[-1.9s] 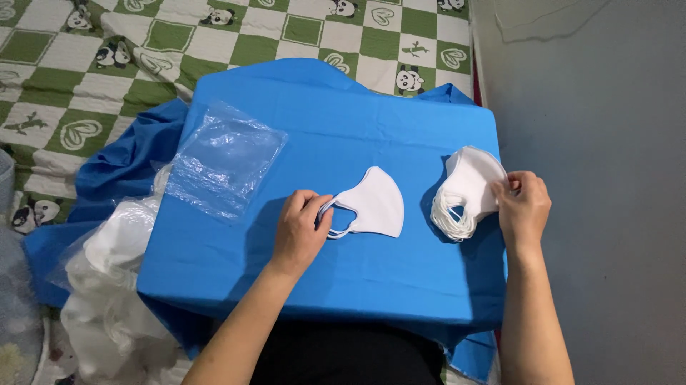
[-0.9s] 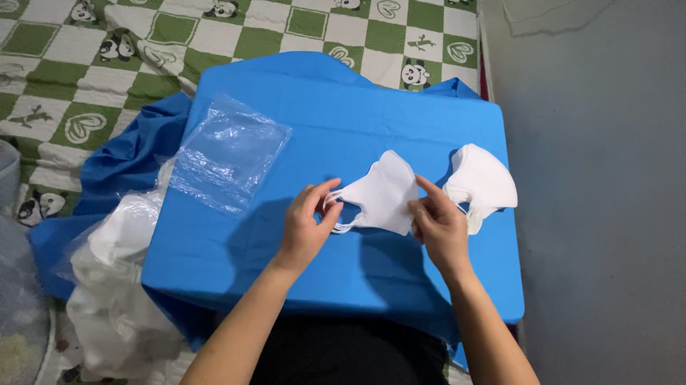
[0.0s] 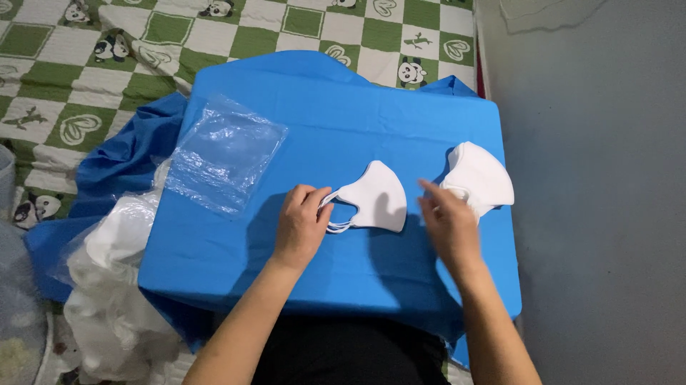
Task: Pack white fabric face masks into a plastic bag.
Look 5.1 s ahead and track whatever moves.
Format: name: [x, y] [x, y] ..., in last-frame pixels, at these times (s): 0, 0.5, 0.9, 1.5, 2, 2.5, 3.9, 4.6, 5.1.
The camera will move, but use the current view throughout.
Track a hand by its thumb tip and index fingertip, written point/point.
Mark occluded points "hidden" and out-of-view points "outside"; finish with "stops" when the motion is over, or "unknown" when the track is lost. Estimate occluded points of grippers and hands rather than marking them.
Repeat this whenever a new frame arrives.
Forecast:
white fabric face mask: [479, 176] [477, 176] [480, 174] [380, 197] [375, 197] [373, 197] [373, 197] hidden hidden
white fabric face mask: hidden hidden hidden [477, 179] [477, 179] [477, 179] [426, 194] [376, 196] [374, 198]
left hand: [331, 206]/[329, 191] [334, 204]/[329, 190] [340, 204]/[333, 187] [335, 205]/[334, 180] [334, 204]/[332, 186] [336, 206]/[328, 184] [355, 221]/[337, 172] [331, 204]/[334, 186] [328, 208]/[334, 192]
right hand: [423, 200]/[419, 182] [482, 181]/[508, 173] [504, 177]/[509, 181] [408, 205]/[416, 179] [401, 203]/[395, 182] [420, 202]/[418, 181] [465, 206]/[463, 195] [403, 206]/[402, 178] [397, 208]/[392, 196]

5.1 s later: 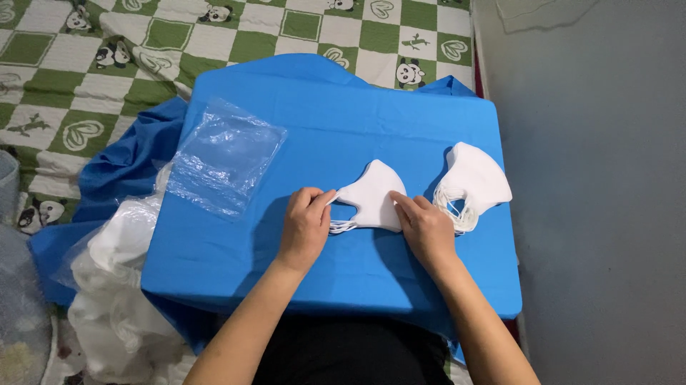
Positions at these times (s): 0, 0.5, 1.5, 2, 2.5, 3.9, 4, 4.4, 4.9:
white fabric face mask: [476, 178] [476, 178] [480, 176] [380, 193] [371, 197] stops
left hand: [328, 207]/[334, 192] [335, 205]/[327, 184] [338, 209]/[331, 185] [345, 212]/[337, 179] [331, 205]/[332, 185] stops
right hand: [397, 206]/[392, 194] [486, 176]/[505, 159] [514, 174]/[519, 172] [414, 200]/[415, 182] [400, 200]/[397, 177] [484, 184]/[501, 177] [484, 183]/[503, 175] [495, 180]/[503, 179] [512, 181]/[516, 179]

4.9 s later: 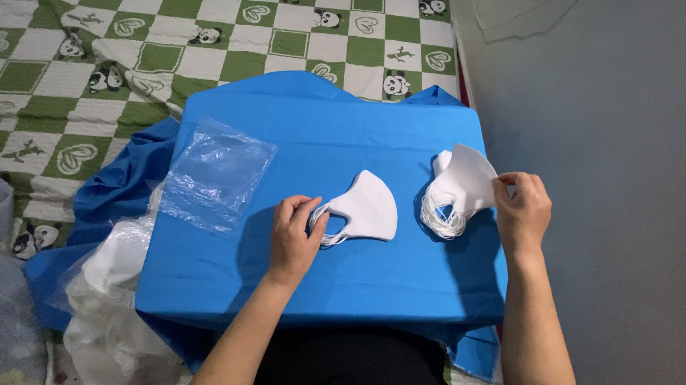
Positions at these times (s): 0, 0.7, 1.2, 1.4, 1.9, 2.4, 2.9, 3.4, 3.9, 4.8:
white fabric face mask: [468, 180] [468, 179] [366, 204] [364, 202] [362, 206] [362, 206] [366, 207] [366, 207] [366, 207] hidden
white fabric face mask: hidden hidden [459, 182] [459, 182] [459, 182] [459, 182] [459, 182] [460, 182] [465, 182] [365, 202]
left hand: [327, 215]/[320, 200] [330, 217]/[328, 202] [323, 221]/[319, 187] [329, 218]/[315, 185] [334, 216]/[324, 197] [326, 216]/[322, 203] [329, 216]/[320, 197] [329, 217]/[322, 199] [332, 217]/[326, 195] [325, 209]/[327, 191]
right hand: [499, 184]/[503, 182] [503, 179]/[503, 178] [395, 205]/[396, 208] [393, 204]/[395, 202] [388, 210]/[385, 194] [388, 210]/[384, 202] [460, 187]/[467, 172] [480, 186]/[493, 183] [503, 184]/[504, 180] [394, 214]/[393, 186]

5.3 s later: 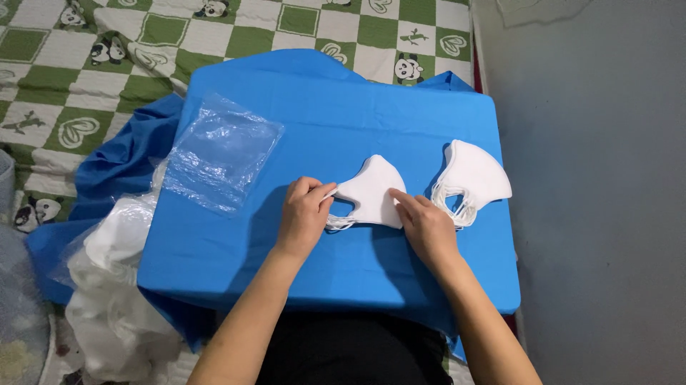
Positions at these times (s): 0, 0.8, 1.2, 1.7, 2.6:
white fabric face mask: [475, 174] [471, 175] [462, 175] [381, 187] [374, 193]
left hand: [331, 200]/[334, 185] [343, 199]/[331, 179] [355, 200]/[340, 170] [337, 191]/[336, 167] [337, 201]/[333, 181]
right hand: [397, 207]/[391, 193] [485, 184]/[503, 169] [495, 181]/[500, 178] [411, 195]/[419, 167] [405, 203]/[400, 179]

